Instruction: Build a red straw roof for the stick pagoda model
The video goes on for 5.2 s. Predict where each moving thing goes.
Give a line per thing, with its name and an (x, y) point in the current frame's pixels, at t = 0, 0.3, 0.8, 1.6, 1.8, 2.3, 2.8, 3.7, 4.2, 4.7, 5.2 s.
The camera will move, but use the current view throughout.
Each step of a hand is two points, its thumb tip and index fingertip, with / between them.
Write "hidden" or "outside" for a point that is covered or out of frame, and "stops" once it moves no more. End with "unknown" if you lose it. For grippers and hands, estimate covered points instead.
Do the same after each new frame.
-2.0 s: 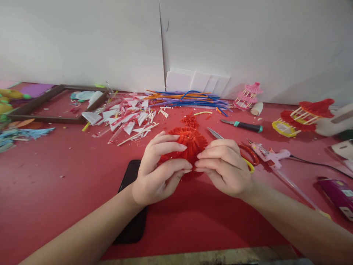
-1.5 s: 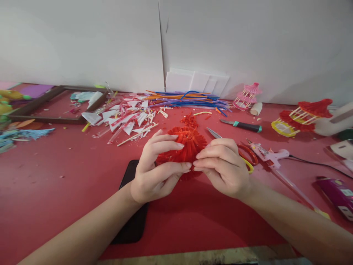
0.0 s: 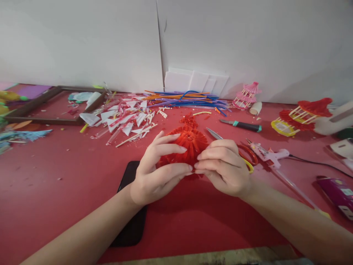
right hand: (199, 169)/(195, 169) (197, 169)/(195, 167) (202, 168)/(196, 168) (199, 169)/(197, 167) (200, 166)/(196, 166) (199, 163)/(194, 164) (202, 160)/(195, 164) (201, 164)/(197, 166) (199, 163)/(197, 162) stops

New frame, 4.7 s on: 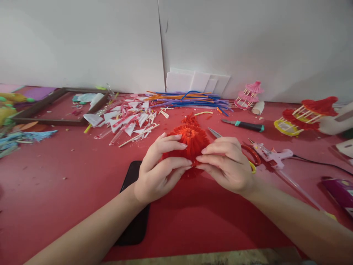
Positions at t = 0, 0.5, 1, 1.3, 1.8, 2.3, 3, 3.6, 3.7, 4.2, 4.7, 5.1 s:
left hand: (186, 163)/(189, 165) (185, 163)/(190, 164) (192, 172)/(185, 154) (197, 177)/(169, 127) (191, 164)/(170, 128) (192, 164)/(171, 128) (191, 164)/(172, 129) (190, 164)/(172, 128) (190, 164)/(172, 128) (194, 171)/(174, 129) (174, 146)/(160, 122) (171, 142)/(161, 122)
right hand: (200, 163)/(198, 160) (201, 163)/(199, 161) (200, 164)/(202, 159) (204, 158)/(203, 159) (206, 157)/(203, 159) (206, 155)/(204, 158) (209, 152)/(203, 156) (209, 156)/(203, 159) (208, 159)/(204, 156) (204, 163)/(205, 163) (224, 136)/(211, 133) (198, 156)/(201, 140)

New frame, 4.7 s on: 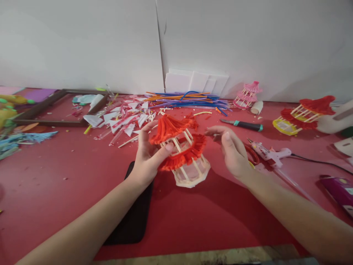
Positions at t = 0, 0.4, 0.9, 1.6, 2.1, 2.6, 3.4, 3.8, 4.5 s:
stick pagoda model with red roofs and a pale base: (181, 150) (181, 150) (190, 146) (199, 124) (186, 147) (188, 146) (189, 147) (182, 145) (181, 147)
left hand: (173, 146)/(159, 123) (170, 142)/(161, 122) (166, 140)/(158, 122) (185, 156)/(184, 134) (170, 148)/(169, 123) (177, 139)/(183, 124) (195, 138)/(196, 128) (185, 137)/(192, 125) (185, 137)/(192, 128)
right hand: (222, 135)/(209, 132) (197, 155)/(200, 140) (200, 147)/(200, 138) (211, 137)/(209, 129) (196, 158)/(197, 134) (208, 131)/(205, 127) (195, 132)/(195, 134) (210, 119)/(208, 121) (198, 153)/(198, 156)

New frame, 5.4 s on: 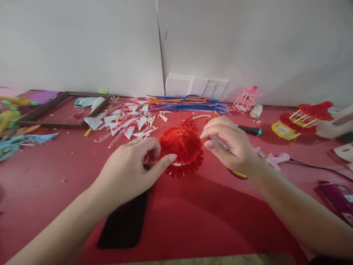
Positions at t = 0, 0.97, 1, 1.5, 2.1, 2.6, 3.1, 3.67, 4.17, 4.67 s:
left hand: (168, 155)/(151, 163) (162, 161)/(160, 169) (162, 161)/(160, 169) (158, 162)/(161, 166) (163, 174)/(167, 181) (168, 172)/(173, 177) (168, 172)/(172, 177) (170, 173)/(174, 178) (173, 177)/(175, 178) (185, 195)/(184, 206)
right hand: (204, 144)/(203, 143) (208, 150)/(209, 153) (207, 153)/(208, 155) (201, 161)/(206, 166) (205, 159)/(206, 162) (208, 159)/(207, 161) (203, 164)/(206, 169) (214, 167)/(215, 173) (224, 162)/(226, 169) unknown

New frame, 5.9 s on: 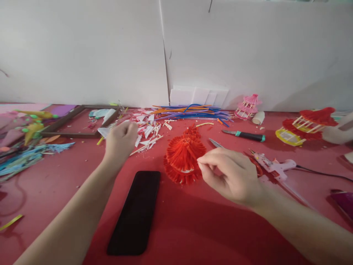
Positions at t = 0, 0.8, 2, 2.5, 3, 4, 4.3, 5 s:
stick pagoda model with red roofs and a pale base: (185, 158) (197, 162) (196, 165) (198, 166) (199, 166) (197, 167) stops
left hand: (137, 129)/(135, 138) (192, 154)/(193, 142) (201, 154)/(208, 133) (205, 163)/(213, 140) (206, 160)/(214, 139) (209, 164)/(212, 142) (208, 163)/(214, 142) (204, 151)/(211, 146)
right hand: (200, 167)/(201, 171) (196, 160)/(194, 135) (204, 152)/(199, 152) (203, 154)/(200, 145) (200, 148)/(202, 145) (207, 155)/(203, 163) (207, 156)/(204, 162) (215, 119)/(212, 118)

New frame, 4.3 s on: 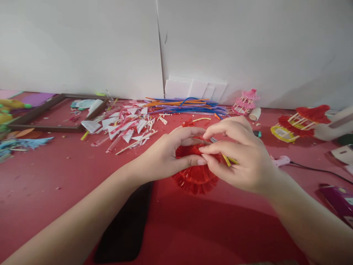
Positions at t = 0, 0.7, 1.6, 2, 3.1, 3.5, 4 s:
small red fuzzy stem snippet: hidden hidden (193, 120) (195, 113) (203, 108) (205, 112) (192, 120)
left hand: (208, 162)/(214, 139) (203, 148)/(211, 143) (183, 116)/(187, 121) (201, 116)/(192, 113) (206, 107)/(187, 106) (207, 117)/(191, 112) (198, 127)/(195, 123)
right hand: (207, 154)/(203, 161) (214, 114)/(210, 113) (194, 119)/(193, 120) (201, 116)/(198, 119) (208, 112)/(200, 110) (211, 110)/(208, 116) (211, 109)/(207, 110)

